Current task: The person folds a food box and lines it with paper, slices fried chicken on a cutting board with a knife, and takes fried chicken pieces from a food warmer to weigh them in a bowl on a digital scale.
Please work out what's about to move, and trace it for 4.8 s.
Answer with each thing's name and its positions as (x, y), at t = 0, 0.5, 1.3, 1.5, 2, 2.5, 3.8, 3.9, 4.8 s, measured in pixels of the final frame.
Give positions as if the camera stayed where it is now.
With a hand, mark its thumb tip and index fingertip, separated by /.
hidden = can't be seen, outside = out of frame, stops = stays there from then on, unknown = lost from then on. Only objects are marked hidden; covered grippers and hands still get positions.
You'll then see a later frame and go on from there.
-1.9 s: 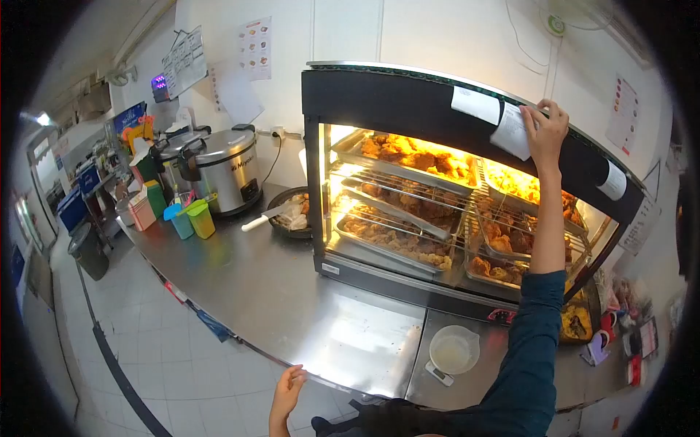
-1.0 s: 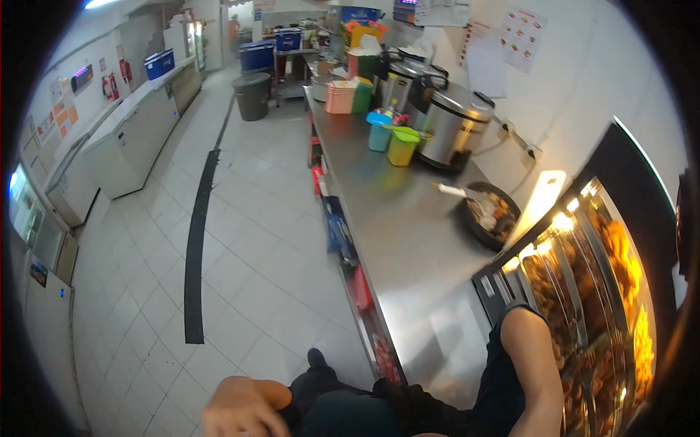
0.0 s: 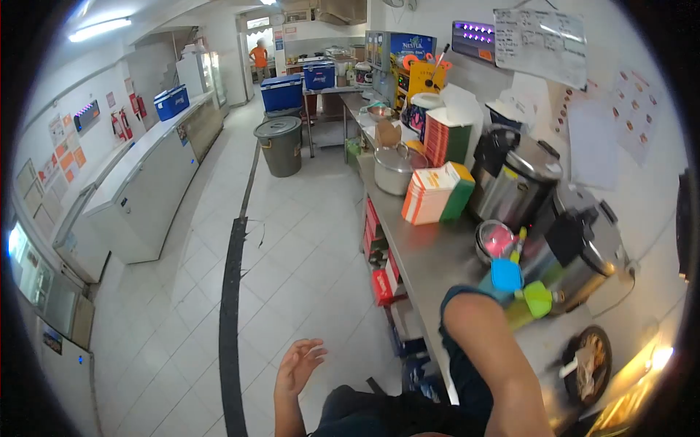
yellow, orange and green food box: hidden (363, 102) (414, 138) (409, 107) (388, 94) (390, 109) (341, 129) (341, 132) (354, 140)
left hand: (295, 355)/(310, 341) (270, 207)/(274, 210) (328, 138)/(329, 140) (355, 111)/(357, 112) (378, 87)/(385, 90) (378, 105)/(384, 109) (340, 120)/(344, 121) (341, 123)/(346, 124) (358, 132)/(365, 135)
right hand: outside (367, 78)/(367, 80) (406, 135)/(411, 131) (402, 104)/(404, 101) (378, 92)/(384, 83) (370, 99)/(384, 95) (377, 129)/(378, 130) (376, 130)/(378, 131) (389, 112)/(389, 113)

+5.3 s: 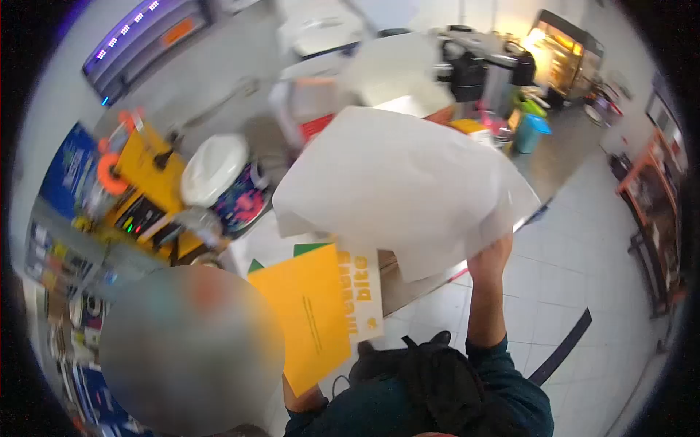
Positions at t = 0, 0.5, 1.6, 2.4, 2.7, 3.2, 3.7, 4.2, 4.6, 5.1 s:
yellow, orange and green food box: (315, 311) hidden (593, 119) stops
white lining paper sheet: (402, 188) (580, 231) (588, 114) (563, 112) (563, 117) (570, 122) (569, 120) (569, 125) (565, 136) (549, 134)
left hand: (331, 318)/(334, 299) (571, 248)/(575, 237) (599, 119)/(584, 103) (578, 113)/(569, 110) (575, 122)/(570, 118) (575, 127)/(572, 121) (578, 121)/(578, 119) (581, 122)/(581, 118) (576, 132)/(569, 127) (564, 130)/(558, 128)
right hand: (500, 208)/(490, 191) (601, 253)/(598, 242) (591, 121)/(587, 122) (581, 100)/(573, 90) (581, 108)/(576, 100) (585, 112)/(585, 109) (592, 120)/(587, 116) (577, 116)/(569, 108) (573, 123)/(569, 117) (566, 142)/(562, 140)

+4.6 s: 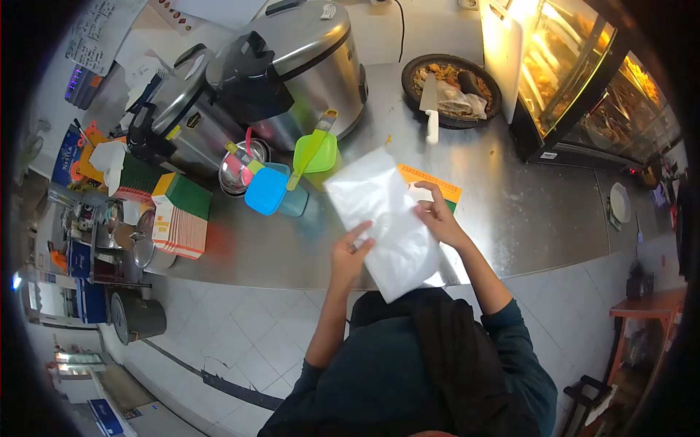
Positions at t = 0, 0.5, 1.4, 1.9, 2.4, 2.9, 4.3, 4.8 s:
yellow, orange and green food box: (433, 194) (433, 194) (417, 206) (418, 209) (418, 203) (410, 201) (390, 198) (387, 196)
white lining paper sheet: (385, 224) (410, 196) (415, 223) (415, 227) (414, 223) (407, 221) (395, 216) (389, 213)
left hand: (369, 240)/(363, 219) (416, 210)/(414, 198) (421, 245)/(410, 235) (405, 246)/(395, 207) (416, 239)/(394, 203) (393, 228)/(385, 201) (380, 227)/(375, 202) (384, 228)/(374, 207)
right hand: (415, 213)/(415, 193) (423, 232)/(418, 223) (428, 234)/(427, 222) (436, 241)/(436, 225) (415, 226)/(410, 220) (425, 222)/(426, 211) (412, 222)/(415, 205) (402, 220)/(406, 206)

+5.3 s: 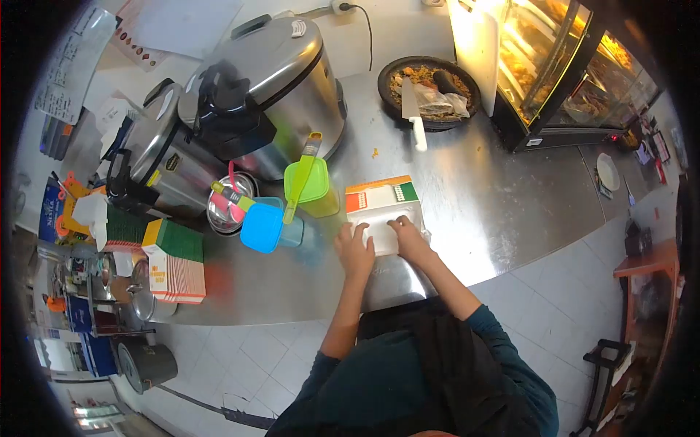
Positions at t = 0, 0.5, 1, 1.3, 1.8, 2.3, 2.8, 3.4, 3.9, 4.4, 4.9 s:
yellow, orange and green food box: (384, 212) (443, 207) (555, 198) (573, 188) stops
white lining paper sheet: (385, 231) (449, 223) (565, 204) (582, 192) stops
pink plastic spoon: (225, 197) (225, 197) (225, 197) (225, 197) (225, 197) (225, 197) (225, 197) (219, 180) (169, 240) (191, 259) (191, 259)
clean steel bowl: (231, 203) (231, 203) (231, 203) (231, 203) (231, 203) (231, 203) (231, 203) (231, 203) (231, 203) (232, 202) (220, 192)
left hand: (369, 240)/(363, 223) (423, 245)/(429, 229) (434, 102)/(434, 97) (443, 69)/(440, 69) (520, 150)/(525, 140) (487, 180)/(486, 173) (362, 243)/(362, 227) (228, 186)/(227, 185) (178, 247)/(177, 245) (207, 210)/(202, 209) (196, 208)/(194, 209)
right hand: (398, 242)/(388, 226) (425, 250)/(432, 231) (557, 206)/(564, 190) (529, 185)/(528, 173) (480, 141)/(466, 126) (481, 128)/(440, 122) (406, 86)/(407, 73) (405, 95)/(415, 97) (397, 124)/(410, 124) (452, 96)/(422, 91) (449, 109)/(420, 107)

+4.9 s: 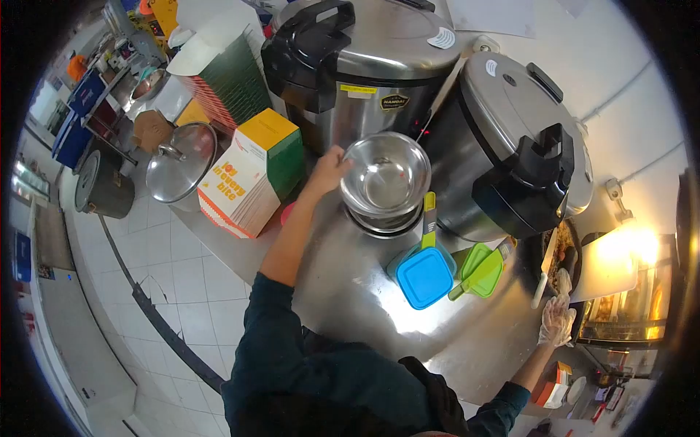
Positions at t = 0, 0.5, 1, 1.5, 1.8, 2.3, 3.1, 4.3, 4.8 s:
clean steel bowl: (385, 174) (383, 184) (387, 196) (354, 182) (314, 176) (385, 189) (385, 192) (320, 201) (321, 250)
steel bowl with orange sauce stains: hidden hidden hidden hidden (331, 180) hidden hidden (381, 195) (381, 195)
left hand: (350, 163)/(343, 159) (346, 176)/(343, 166) (355, 175)/(353, 168) (324, 171)/(316, 163) (302, 172)/(301, 167) (351, 173)/(346, 165) (362, 162)/(361, 157) (315, 194)/(322, 189) (313, 215)/(314, 207)
right hand: (576, 314)/(569, 297) (568, 312)/(563, 297) (556, 319)/(552, 305) (570, 343)/(572, 323) (569, 334)/(568, 318) (562, 334)/(561, 319) (555, 335)/(553, 321) (545, 338)/(545, 325) (547, 334)/(548, 321)

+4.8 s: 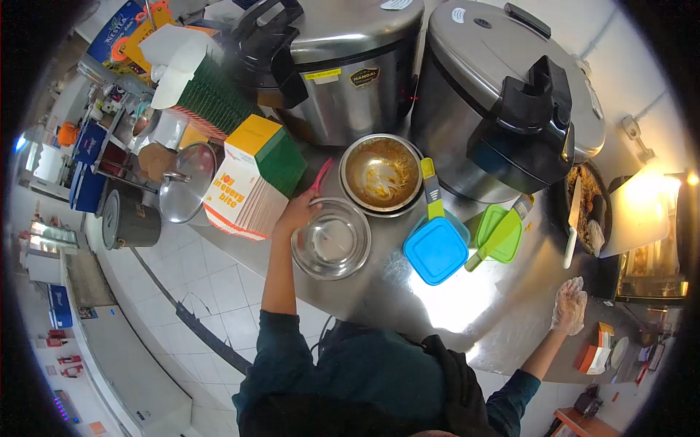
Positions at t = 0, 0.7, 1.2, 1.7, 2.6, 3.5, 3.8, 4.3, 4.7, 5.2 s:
steel bowl with orange sauce stains: (381, 173) (384, 170) (341, 149) (443, 218) (547, 291) (583, 292) stops
white cutting board: (637, 213) (637, 213) (637, 213) (637, 213) (637, 213) (637, 217) (648, 254) (563, 326) (549, 322) (552, 324)
white-handled knife: (573, 222) (573, 222) (573, 222) (573, 222) (573, 222) (573, 222) (573, 222) (573, 222) (573, 222) (584, 209)
left hand: (318, 205)/(319, 197) (351, 156)/(343, 148) (288, 168)/(289, 163) (383, 220)/(382, 207) (531, 308)/(527, 298) (668, 206)/(658, 195) (667, 259)/(668, 245) (553, 359)/(548, 344) (540, 333)/(535, 317) (568, 240)/(569, 216)
right hand: (583, 296)/(582, 281) (573, 324)/(574, 311) (569, 319)/(569, 307) (563, 329)/(565, 314) (593, 332)/(594, 326) (577, 387)/(579, 381) (619, 364)/(620, 356) (656, 314)/(659, 315) (658, 319)/(659, 322) unknown

